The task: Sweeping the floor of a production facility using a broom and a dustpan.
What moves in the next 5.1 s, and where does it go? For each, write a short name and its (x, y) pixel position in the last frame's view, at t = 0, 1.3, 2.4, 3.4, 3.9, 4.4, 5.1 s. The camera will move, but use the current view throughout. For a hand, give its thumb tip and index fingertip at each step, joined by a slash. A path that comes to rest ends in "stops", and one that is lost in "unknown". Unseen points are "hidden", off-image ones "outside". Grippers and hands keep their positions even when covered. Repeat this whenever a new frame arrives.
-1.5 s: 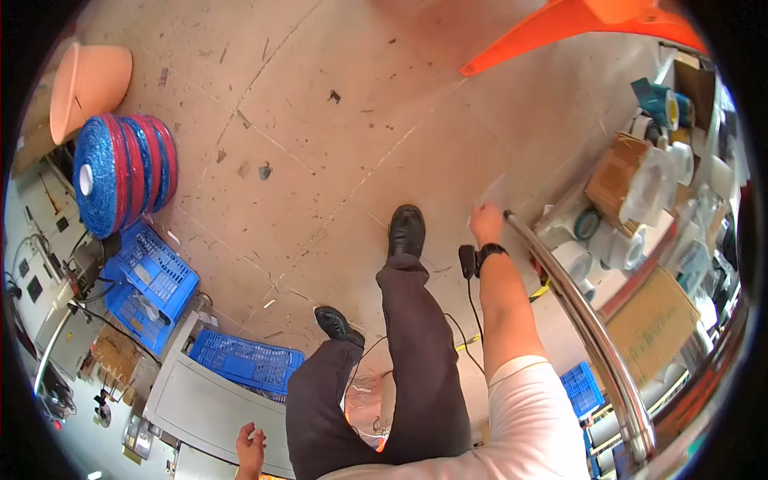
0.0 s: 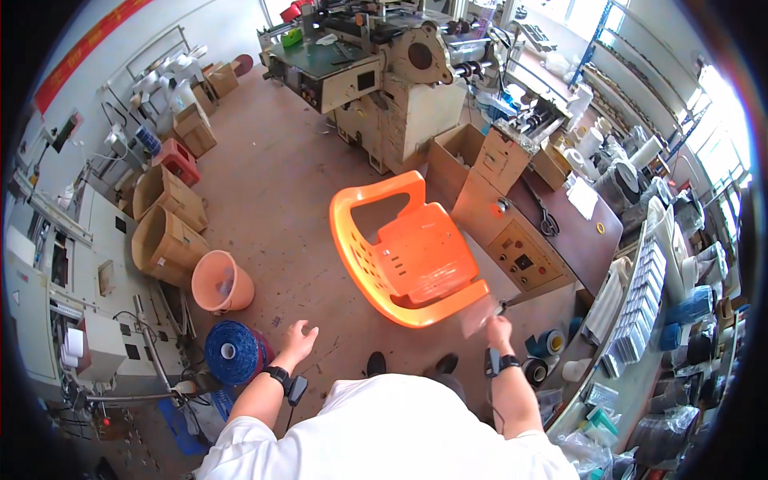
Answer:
clear plastic bag: (479, 316) (570, 219) (567, 216) (581, 198) stops
large scissors: (544, 212) (536, 200) (554, 236) (554, 236) (554, 236) (554, 236) hidden
small open cardboard box: (551, 164) (551, 164) (551, 164) (550, 164) (577, 182) stops
left hand: (317, 331)/(307, 324) (358, 354)/(344, 357) (351, 349)/(344, 346) (361, 361)/(354, 357) (380, 335)/(367, 338) (380, 349)/(368, 352) (393, 395)/(379, 399)
right hand: (491, 317)/(488, 321) (532, 221)/(540, 216) (573, 228)/(575, 230) (556, 179)/(554, 189) (580, 201)/(576, 209) (561, 210)/(562, 212) (526, 185)/(539, 173)

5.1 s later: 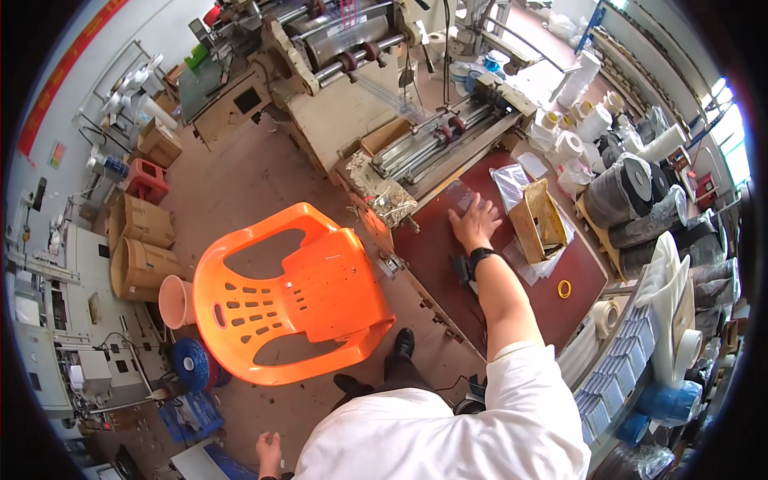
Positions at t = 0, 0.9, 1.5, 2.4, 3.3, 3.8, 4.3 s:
clear plastic film strip: (461, 196) (414, 269) (207, 417) (168, 310) hidden hidden hidden
left hand: (275, 436)/(268, 434) (283, 429)/(279, 430) (212, 418)/(218, 416) (210, 428)/(215, 432) (243, 442)/(252, 445) outside outside
right hand: (454, 219)/(480, 198) (420, 280)/(423, 289) (220, 411)/(220, 405) (178, 307)/(180, 307) (205, 319)/(204, 319) (191, 377)/(190, 374) (208, 433)/(206, 431)

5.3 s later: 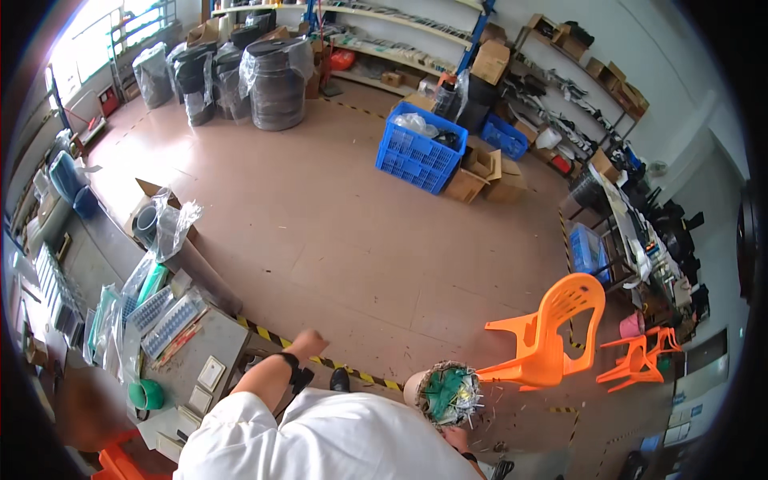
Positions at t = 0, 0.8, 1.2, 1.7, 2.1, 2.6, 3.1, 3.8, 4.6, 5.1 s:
left hand: (329, 344)/(321, 345) (303, 247)/(299, 256) (287, 202)/(285, 210) (302, 118)/(299, 124) (308, 97)/(305, 103) (314, 77)/(311, 81) (317, 77)/(313, 81) (329, 48)/(326, 51) (335, 50)/(329, 53) (333, 50)/(333, 52)
right hand: (442, 427)/(442, 433) (446, 221)/(448, 227) (403, 174)/(405, 178) (395, 146)/(398, 148) (383, 96)/(384, 99) (389, 85)/(390, 87) (383, 73)/(385, 74) (344, 40)/(345, 41) (323, 40)/(321, 40) (327, 40)/(326, 39)

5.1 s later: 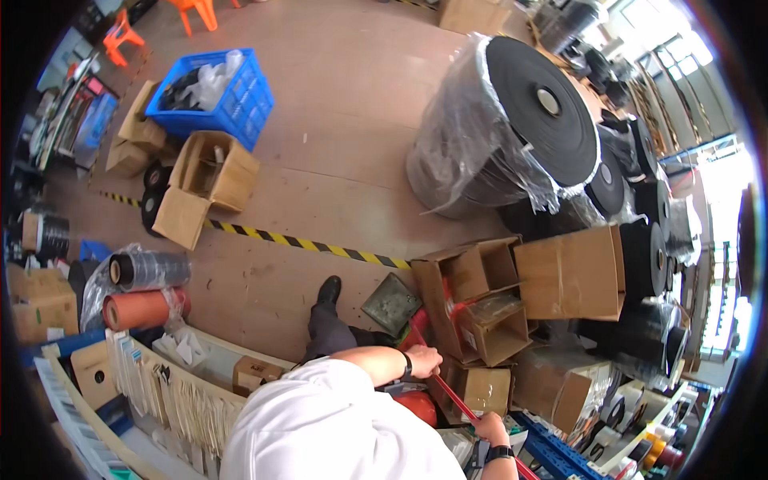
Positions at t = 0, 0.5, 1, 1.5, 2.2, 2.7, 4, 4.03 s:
red broom: (462, 406) (418, 345) (390, 284) (368, 142) (331, 216) (325, 151) (315, 126) (311, 133)
metal dustpan with red handle: (394, 306) (347, 243) (266, 215) (255, 282) (274, 319) (305, 329) (373, 310) (373, 311)
left hand: (434, 370)/(432, 369) (337, 221)/(332, 233) (207, 200)/(212, 207) (160, 274)/(173, 282) (186, 339)/(200, 342) (259, 396)/(275, 386) (403, 388)/(404, 374) (404, 388)/(405, 374)
right hand: (473, 422)/(477, 428) (446, 395)/(451, 401) (429, 347)/(442, 362) (384, 171)/(392, 181) (375, 206)/(390, 206) (359, 119)/(370, 113) (343, 61)/(349, 51) (340, 54)/(346, 43)

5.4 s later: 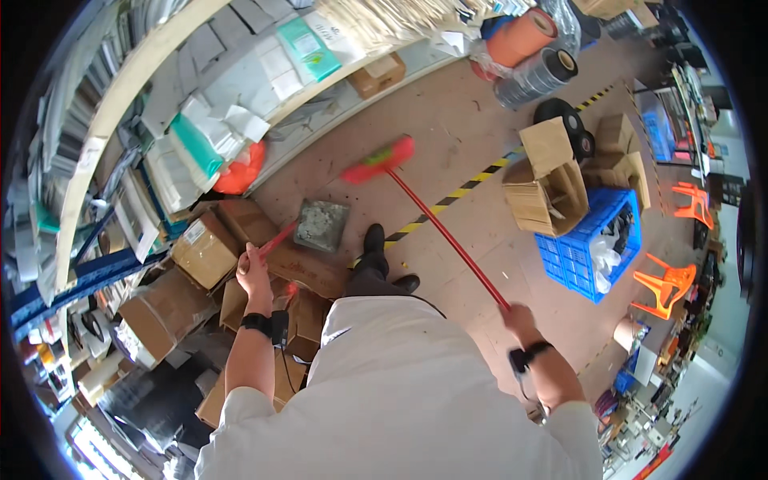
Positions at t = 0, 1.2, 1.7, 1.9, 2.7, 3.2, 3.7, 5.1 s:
red broom: (454, 244) (468, 313) (566, 361) (562, 340) (507, 222) (543, 360) (550, 343) (525, 327)
metal dustpan with red handle: (317, 224) (330, 227) (363, 222) (374, 211) (432, 150) (486, 143) (538, 200) (574, 290)
left hand: (249, 244)/(260, 250) (224, 264)/(237, 266) (250, 245)/(261, 248) (264, 227)/(276, 233) (370, 103)/(368, 120) (449, 84)/(438, 96) (530, 137)/(517, 145) (601, 259)/(594, 252)
right hand: (500, 304)/(507, 315) (499, 349)/(505, 354) (576, 387)/(581, 394) (581, 383)/(586, 393) (506, 275)/(504, 281) (542, 390)/(539, 403) (552, 359)/(552, 371) (496, 312)/(484, 311)

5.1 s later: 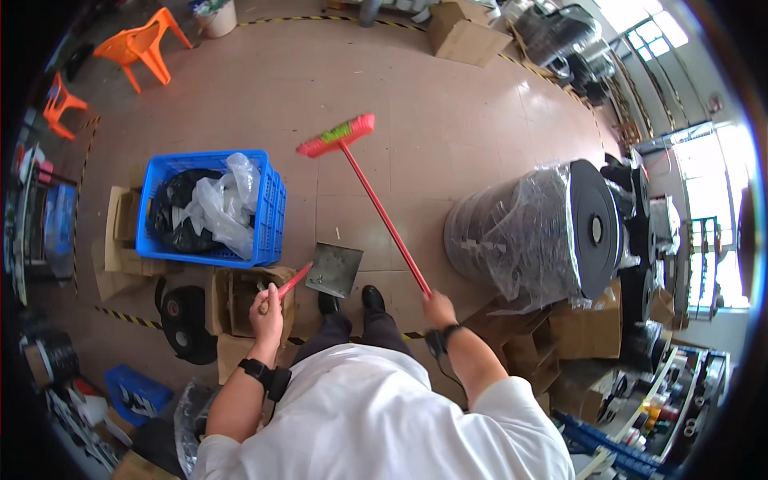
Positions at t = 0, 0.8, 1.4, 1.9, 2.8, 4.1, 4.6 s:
red broom: (390, 228) (453, 419) (492, 343) (448, 222) (490, 130) (542, 74) (554, 51)
metal dustpan with red handle: (331, 269) (371, 249) (362, 205) (341, 149) (329, 118) (399, 67) hidden
left hand: (272, 286)/(279, 298) (287, 204)/(285, 219) (267, 175)/(268, 190) (258, 141)/(263, 159) (265, 99)/(265, 117) (374, 47)/(363, 53) (518, 31)/(514, 31)
right hand: (424, 295)/(431, 300) (445, 424)/(448, 437) (496, 385)/(495, 392) (449, 247)/(458, 257) (487, 149)/(489, 156) (540, 79)/(538, 82) (558, 60)/(558, 62)

